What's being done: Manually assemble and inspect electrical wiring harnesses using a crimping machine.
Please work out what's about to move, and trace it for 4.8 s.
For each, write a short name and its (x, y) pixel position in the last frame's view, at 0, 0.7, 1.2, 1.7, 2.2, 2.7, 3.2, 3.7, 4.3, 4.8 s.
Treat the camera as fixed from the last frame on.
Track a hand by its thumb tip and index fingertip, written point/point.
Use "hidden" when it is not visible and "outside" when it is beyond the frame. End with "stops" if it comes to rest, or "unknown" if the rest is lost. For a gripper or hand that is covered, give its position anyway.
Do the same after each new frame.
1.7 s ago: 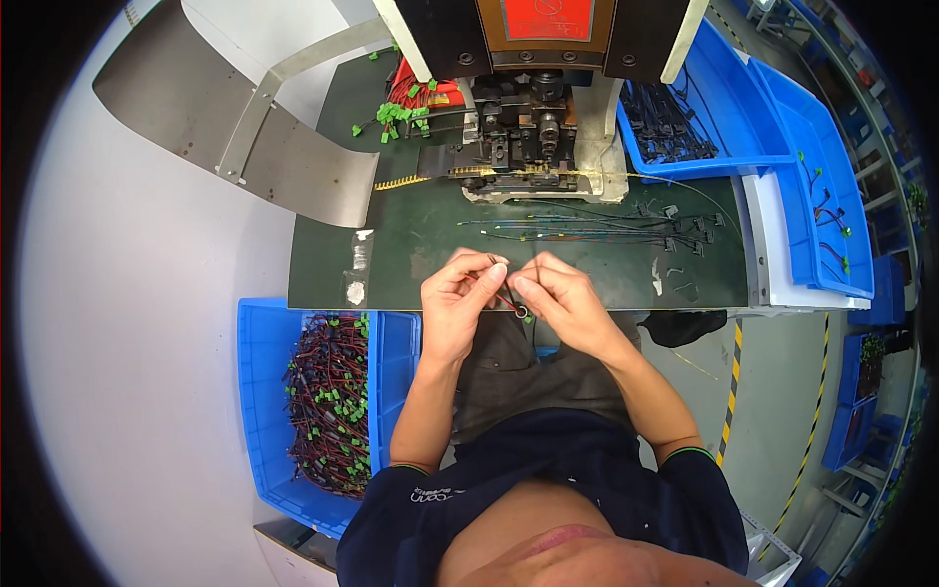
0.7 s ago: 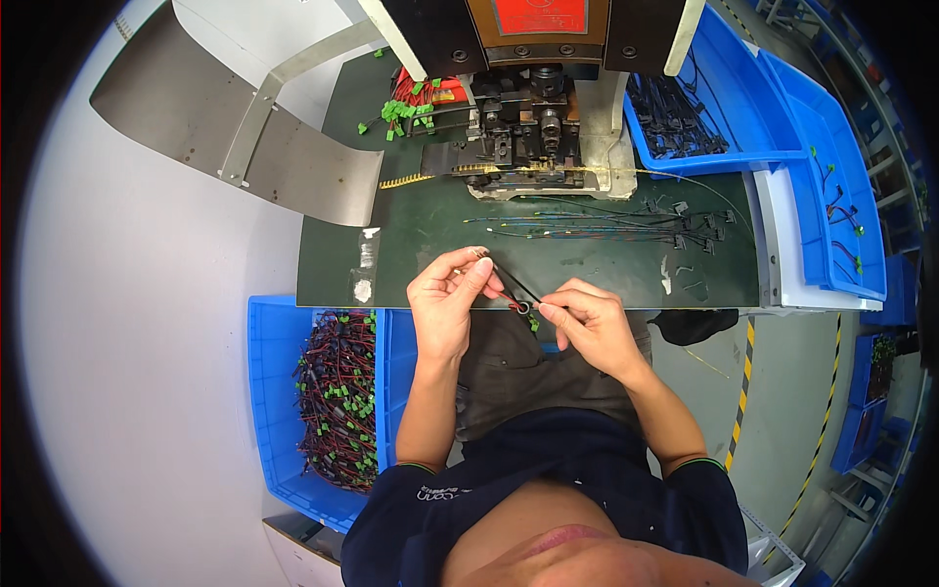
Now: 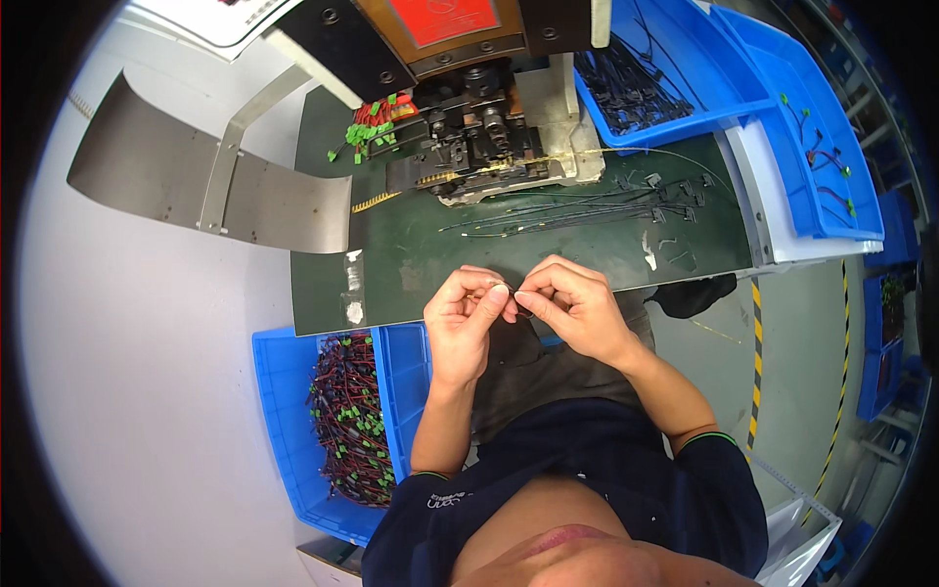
red and black wire harness with green connectors: (521, 310) (541, 311) (548, 312) (546, 314) (547, 298) (539, 300) (549, 270) (541, 251) (530, 268) (523, 290)
left hand: (502, 289)/(499, 284) (526, 296)/(526, 282) (537, 295)/(534, 288) (533, 294)/(530, 286) (525, 263)/(532, 253) (525, 265)/(530, 252) (502, 262)/(506, 262) (489, 257)/(496, 260) (497, 250)/(487, 226) (497, 244)/(502, 230)
right hand: (526, 296)/(530, 295) (551, 305)/(552, 299) (554, 288)/(558, 288) (550, 301)/(544, 298) (544, 268)/(542, 279) (541, 267)/(539, 283) (543, 200)/(530, 214) (522, 166)/(512, 181) (515, 191)/(505, 204) (511, 247)/(515, 271)

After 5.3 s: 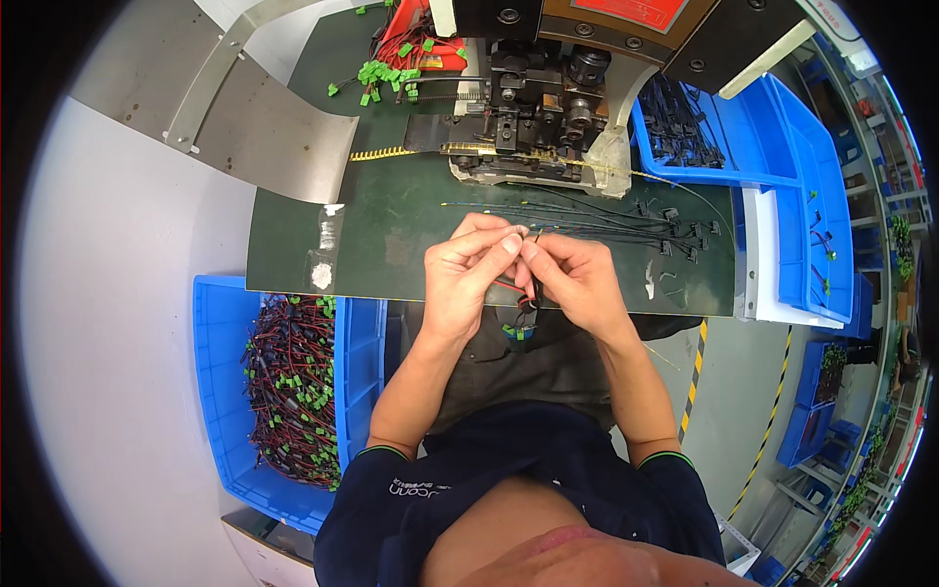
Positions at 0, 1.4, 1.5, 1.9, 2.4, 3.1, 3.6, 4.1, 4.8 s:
red and black wire harness with green connectors: (527, 302) (543, 263) (555, 290) (861, 364) hidden hidden hidden hidden hidden
left hand: (513, 242)/(522, 229) (504, 243)/(508, 228) (489, 244)/(498, 223) (465, 237)/(485, 226) (477, 249)/(486, 240) (297, 381)/(286, 394) (297, 383)/(272, 396) (311, 377)/(289, 398) (308, 361)/(279, 377)
right hand: (530, 246)/(520, 269) (562, 177)/(543, 188) (587, 215)/(568, 231) (898, 301)/(883, 307) (768, 229)/(772, 220) (635, 242)/(633, 234) stops

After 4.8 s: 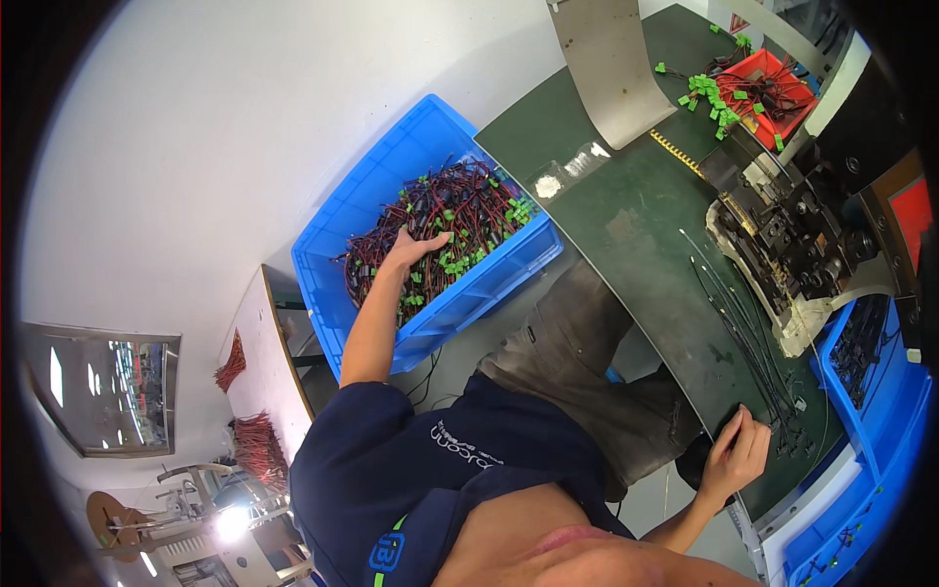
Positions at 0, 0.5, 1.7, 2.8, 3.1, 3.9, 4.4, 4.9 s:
bunch of red and black harnesses with green connectors: (417, 239) (349, 233) (333, 25) (548, 182) (554, 184) (620, 220) stops
left hand: (447, 239)/(411, 227) (348, 241)/(337, 228) outside (604, 173)/(597, 99) (585, 175)/(579, 122) (600, 201)/(602, 184) (579, 294)/(586, 273) (572, 291)/(589, 263)
right hand: (743, 413)/(747, 409) (743, 413)/(747, 408) (739, 416)/(742, 413) (730, 421)/(735, 421) (724, 423)/(728, 423) (727, 423)/(730, 424) (726, 426)/(731, 426) (735, 419)/(744, 412)

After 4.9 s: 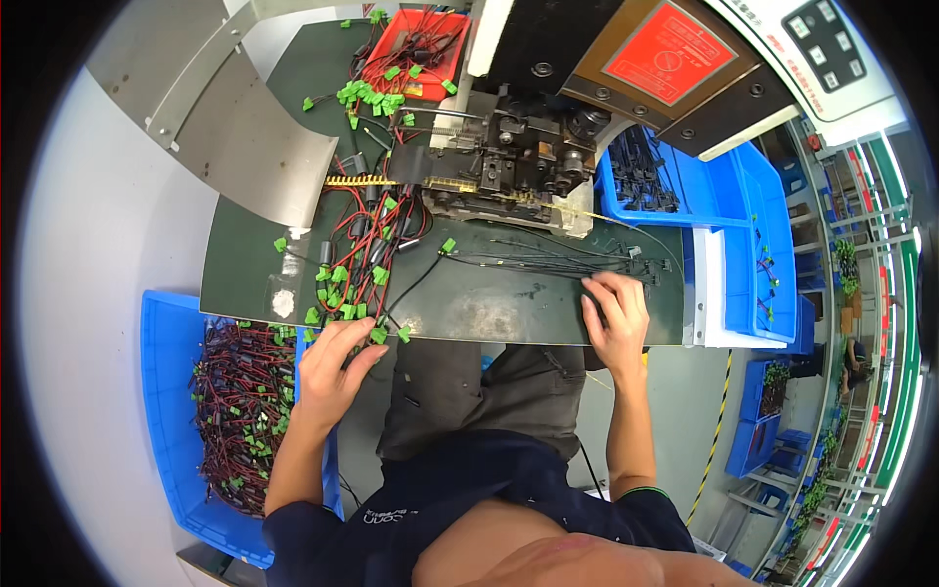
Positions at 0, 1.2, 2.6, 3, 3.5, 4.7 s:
red and black wire harness with green connectors: hidden (157, 299) (541, 324) (502, 349) (497, 336) (526, 330)
left hand: (378, 352)/(367, 323) (161, 308)/(113, 284) (458, 364)/(454, 343) (491, 319)/(499, 306) (491, 309)/(496, 304) (515, 285)/(520, 280)
right hand: (588, 294)/(590, 284) (570, 266)/(575, 257) (550, 336)/(521, 321) (516, 362)/(511, 339) (511, 281)/(512, 271) (540, 296)/(537, 294)

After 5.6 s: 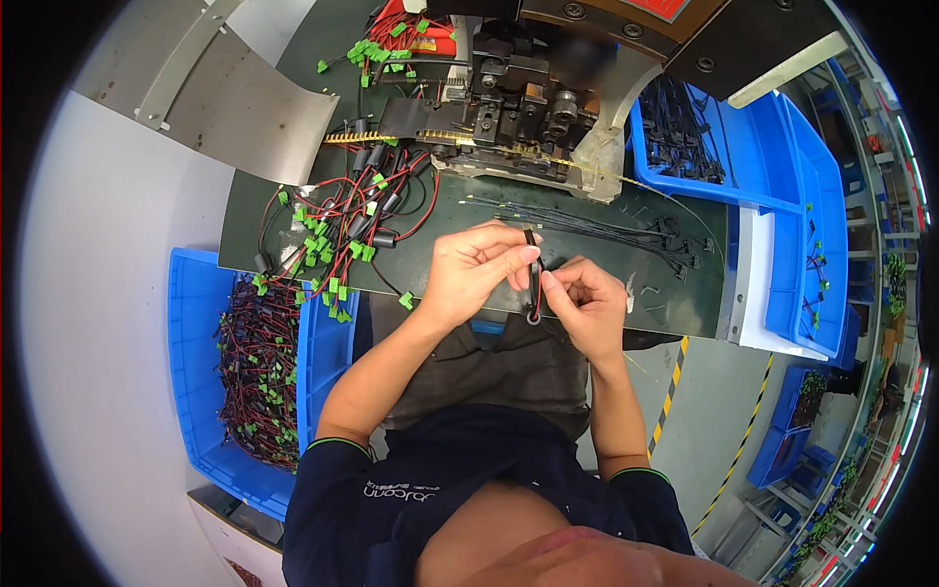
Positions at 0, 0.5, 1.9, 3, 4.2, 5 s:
red and black wire harness with green connectors: (534, 310) (536, 322) (517, 325) (516, 327) (510, 285) (511, 266)
black lead wire with plug: (540, 267) (546, 302) hidden hidden hidden hidden
left hand: (530, 254)/(535, 244) (532, 289)/(535, 287) (506, 286)/(511, 276) (502, 282)/(510, 270) (351, 216)/(350, 204) (264, 258)/(245, 249)
right hand: (543, 279)/(550, 282) (558, 285)/(565, 263) (516, 297)/(509, 292) (521, 289)/(505, 295) (529, 195)/(511, 203) (537, 171)/(517, 180)

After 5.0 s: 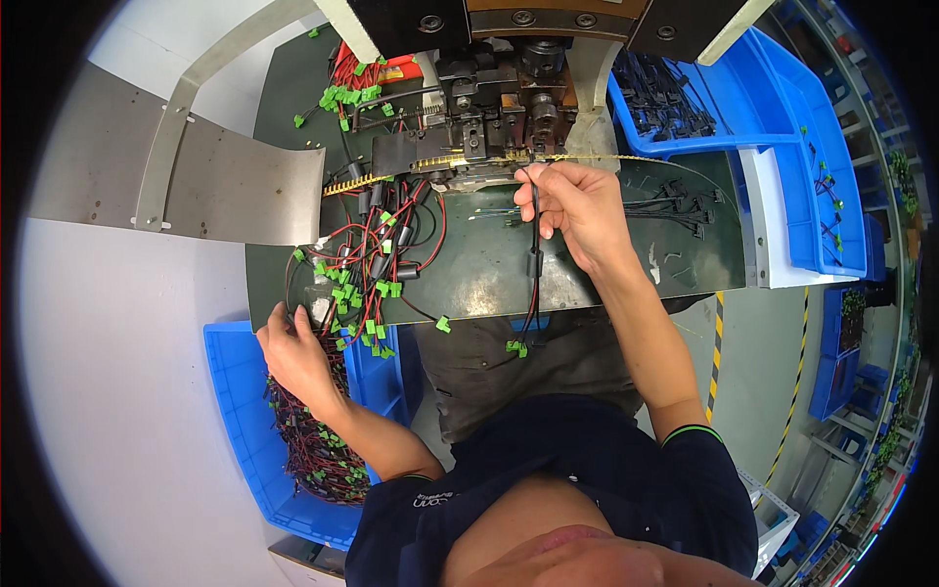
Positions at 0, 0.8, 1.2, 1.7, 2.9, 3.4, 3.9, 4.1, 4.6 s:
red and black wire harness with green connectors: (536, 263) (895, 284) hidden hidden hidden hidden hidden hidden hidden
red and black wire harness with green connectors: (291, 305) (246, 318) (206, 388) (429, 383) (538, 293) (539, 291) (547, 301) stops
black lead wire with plug: hidden hidden hidden (586, 211) (544, 260) (547, 260) (543, 252) (534, 248) (535, 243)
left hand: (297, 311)/(277, 307) (245, 315)/(258, 322) (211, 380)/(238, 392) (412, 372)/(403, 353) (506, 233)/(505, 225) (508, 230)/(506, 220) (526, 244)/(522, 239) (526, 247)/(521, 244) (526, 240)/(523, 230)
right hand: (536, 166)/(520, 178) (916, 235)/(906, 222) (744, 213)/(747, 194) (597, 209)/(602, 204) (557, 274)/(560, 268) (561, 273)/(564, 269) (545, 261)/(546, 249) (538, 256)/(536, 252) (541, 254)/(542, 254)

